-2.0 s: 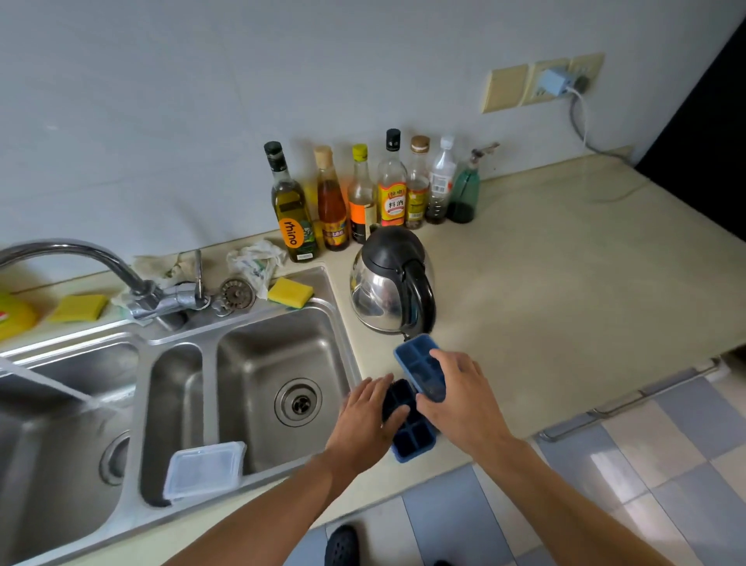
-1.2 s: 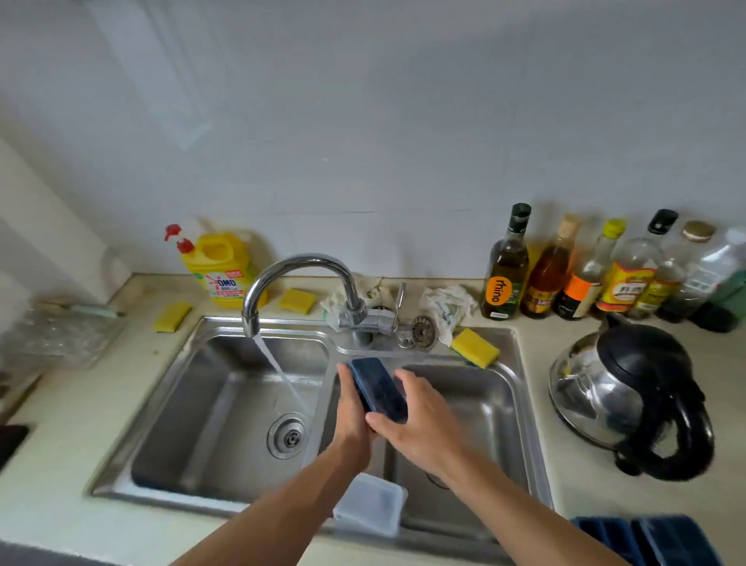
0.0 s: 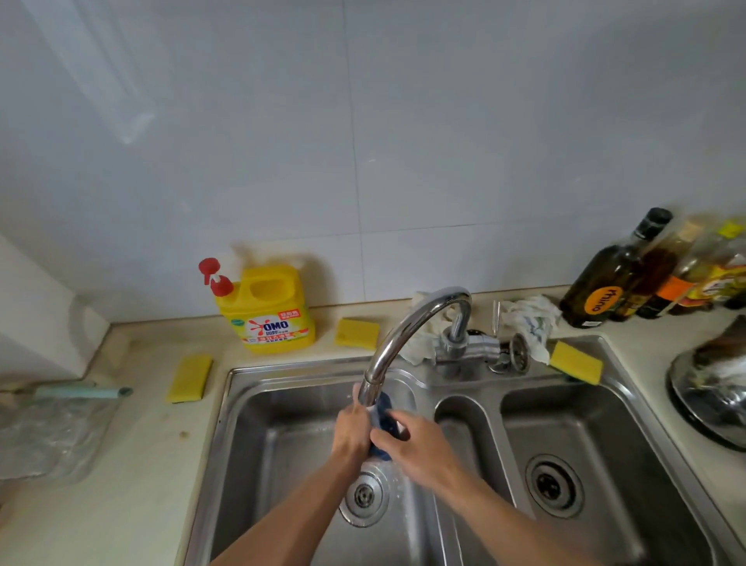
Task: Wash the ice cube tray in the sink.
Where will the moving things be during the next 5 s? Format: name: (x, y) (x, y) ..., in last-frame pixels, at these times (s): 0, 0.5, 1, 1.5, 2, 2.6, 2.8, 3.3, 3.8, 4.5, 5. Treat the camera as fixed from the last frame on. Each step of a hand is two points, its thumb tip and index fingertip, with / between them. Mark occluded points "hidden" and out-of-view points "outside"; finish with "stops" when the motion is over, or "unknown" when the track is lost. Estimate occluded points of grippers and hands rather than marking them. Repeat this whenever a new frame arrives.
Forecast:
blue six-cell ice cube tray: (382, 426) (376, 425) (376, 435) (354, 432) (376, 409) (375, 425) (376, 436) (373, 431) (369, 412) (373, 407) (373, 414)
translucent plastic tray lid: (388, 420) (384, 417) (390, 412) (435, 410) (494, 476) (522, 558) stops
left hand: (371, 418)/(377, 419) (363, 389)/(380, 398) (357, 393)/(370, 418) (351, 384)/(353, 413) (353, 395)/(369, 399) (376, 403)/(365, 410) (372, 412)/(365, 420) (361, 415)/(366, 410) (350, 421)/(356, 405) (357, 422)/(360, 407) (361, 425)/(357, 411)
right hand: (371, 434)/(381, 439) (373, 421)/(371, 414) (384, 423)/(389, 403) (436, 432)/(438, 412) (521, 526)/(513, 469) outside/(540, 530) outside/(534, 511) (403, 459)/(417, 425) (380, 435)/(386, 416) (397, 414)/(384, 404) (371, 422)/(390, 400)

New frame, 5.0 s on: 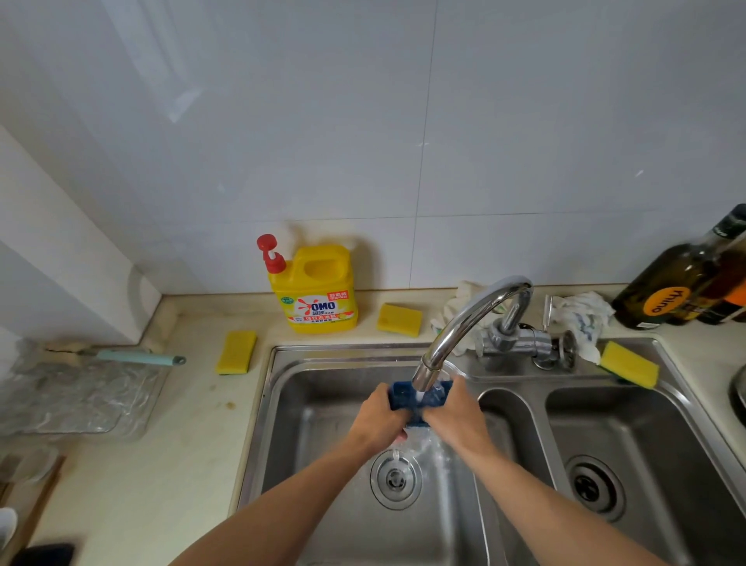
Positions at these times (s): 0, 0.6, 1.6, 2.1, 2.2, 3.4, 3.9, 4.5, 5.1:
blue six-cell ice cube tray: (418, 401) (432, 412) (418, 406) (445, 394) (447, 392) (428, 389) (418, 399) (444, 406) (404, 413)
left hand: (407, 410)/(402, 397) (415, 403)/(414, 401) (363, 371)/(406, 389) (373, 373)/(423, 386) (371, 375)/(421, 385) (412, 405)/(413, 393) (400, 406)/(405, 393) (429, 415)/(443, 411) (378, 395)/(382, 391)
right hand: (417, 408)/(436, 388) (436, 399)/(449, 393) (438, 384)/(430, 388) (461, 368)/(454, 361) (465, 367)/(460, 359) (428, 408)/(441, 377) (424, 411)/(431, 391) (449, 409)/(452, 383) (418, 414)/(413, 415)

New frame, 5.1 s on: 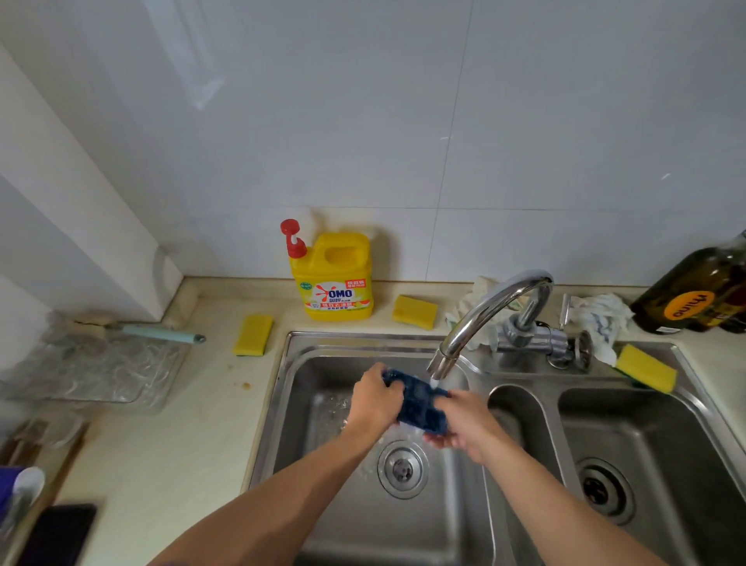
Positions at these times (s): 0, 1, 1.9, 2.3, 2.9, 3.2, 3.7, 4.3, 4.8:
blue six-cell ice cube tray: (416, 401) (411, 377) (424, 392) (434, 392) (450, 402) (433, 418) (502, 437) (651, 493) outside
left hand: (392, 382)/(395, 379) (408, 389)/(410, 377) (406, 406)/(426, 386) (415, 395)/(418, 397) (425, 381)/(426, 381) (407, 395)/(415, 382) (432, 438)/(439, 447) (514, 438)/(513, 447) (617, 485)/(623, 506)
right hand: (430, 403)/(425, 404) (417, 393)/(419, 389) (427, 390)/(431, 379) (446, 385)/(457, 377) (471, 378)/(457, 404) (449, 394)/(437, 414) (501, 439)/(515, 423) (642, 481)/(660, 474) (731, 541)/(728, 515)

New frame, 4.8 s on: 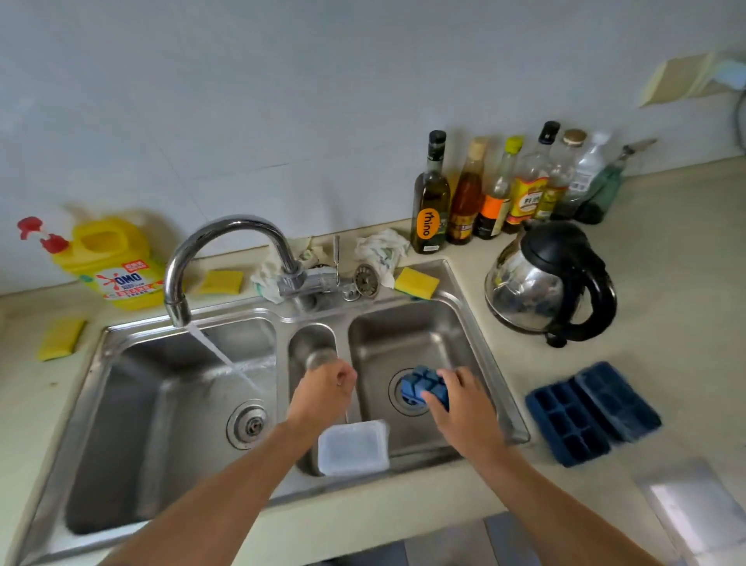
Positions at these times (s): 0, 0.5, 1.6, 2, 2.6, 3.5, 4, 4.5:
blue six-cell ice cube tray: (427, 387) (434, 391) (572, 417) (576, 420) (569, 416) stops
blue six-cell ice cube tray: (617, 401) (617, 401) (596, 395) (586, 393) (544, 353) (239, 367) (211, 361) (230, 348)
translucent plastic tray lid: (619, 398) (619, 398) (615, 393) (605, 391) (563, 352) (232, 359) (228, 329) (286, 354)
left hand: (347, 374)/(351, 388) (377, 389)/(382, 373) (540, 386)/(548, 394) (598, 451)/(560, 378) (536, 362)/(515, 364) (206, 343)/(245, 357) (180, 329)/(205, 356) (199, 323)/(223, 327)
right hand: (424, 390)/(436, 374) (435, 394)/(443, 375) (620, 417)/(625, 381) (607, 426)/(614, 383) (561, 385)/(567, 342) (204, 373)/(225, 360) (218, 331)/(235, 324) (281, 382)/(307, 341)

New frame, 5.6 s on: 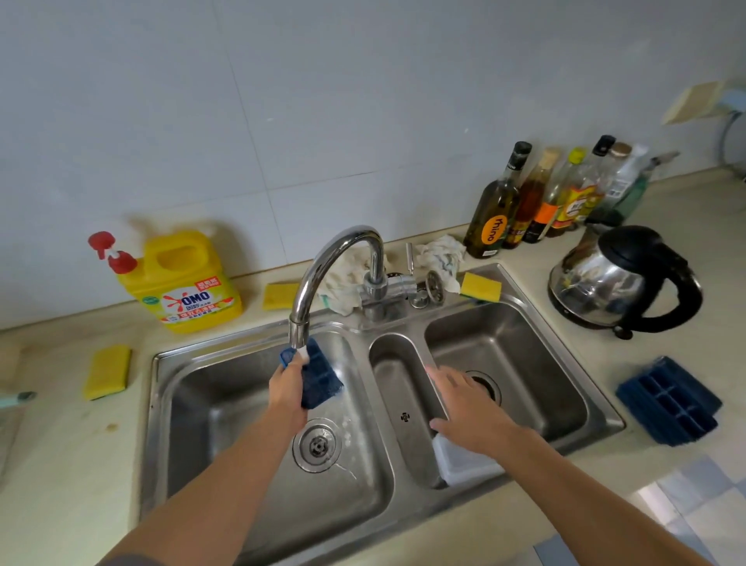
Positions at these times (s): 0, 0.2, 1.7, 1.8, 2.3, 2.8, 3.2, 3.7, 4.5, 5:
blue six-cell ice cube tray: (312, 373) (313, 373) (307, 363) (308, 360) (308, 362) (306, 360) (315, 359) (317, 346) (299, 359) (292, 357)
left hand: (305, 355)/(309, 359) (292, 349)/(310, 351) (299, 363)/(300, 344) (298, 373)/(306, 345) (296, 388)/(309, 367) (284, 362)/(294, 347) (298, 365)/(305, 361) (307, 369)/(314, 359) (279, 350)/(282, 345) (294, 370)/(295, 355)
right hand: (433, 418)/(428, 362) (356, 388)/(366, 346) (306, 370)/(293, 353) (303, 358)/(297, 347) (304, 361)/(311, 351) (323, 362)/(311, 355) (334, 350)/(321, 332) (341, 348)/(328, 328) (323, 370)/(314, 371) (318, 358)/(317, 365)

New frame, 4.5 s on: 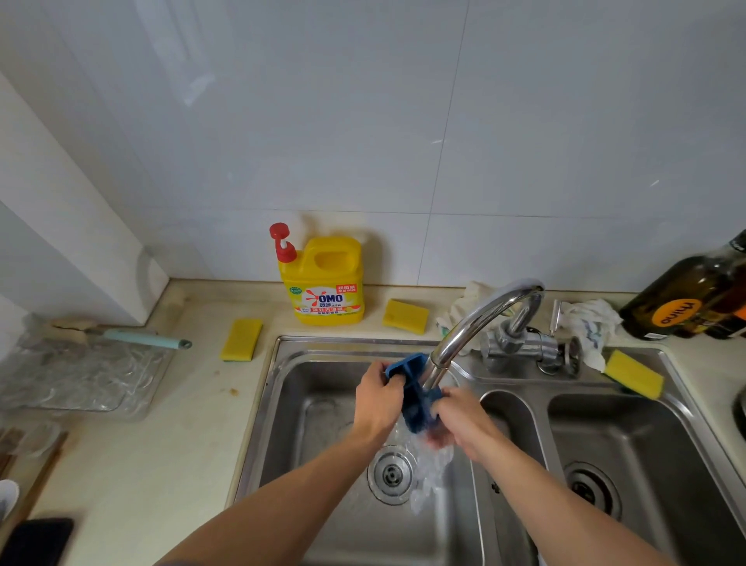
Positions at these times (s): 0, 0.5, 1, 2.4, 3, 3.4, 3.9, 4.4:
blue six-cell ice cube tray: (414, 392) (407, 387) (419, 409) (437, 397) (425, 391) (409, 390) (415, 398) (413, 403)
left hand: (398, 377)/(402, 373) (406, 401)/(410, 386) (405, 399)/(415, 394) (423, 402)/(431, 405) (406, 366)/(408, 366) (390, 404)/(403, 382) (395, 407)/(407, 393) (368, 373)/(394, 393)
right hand: (435, 412)/(426, 410) (434, 399)/(431, 405) (425, 404)/(419, 401) (459, 379)/(453, 367) (434, 406)/(428, 398) (425, 395)/(418, 393) (427, 399)/(427, 392) (444, 377)/(426, 400)

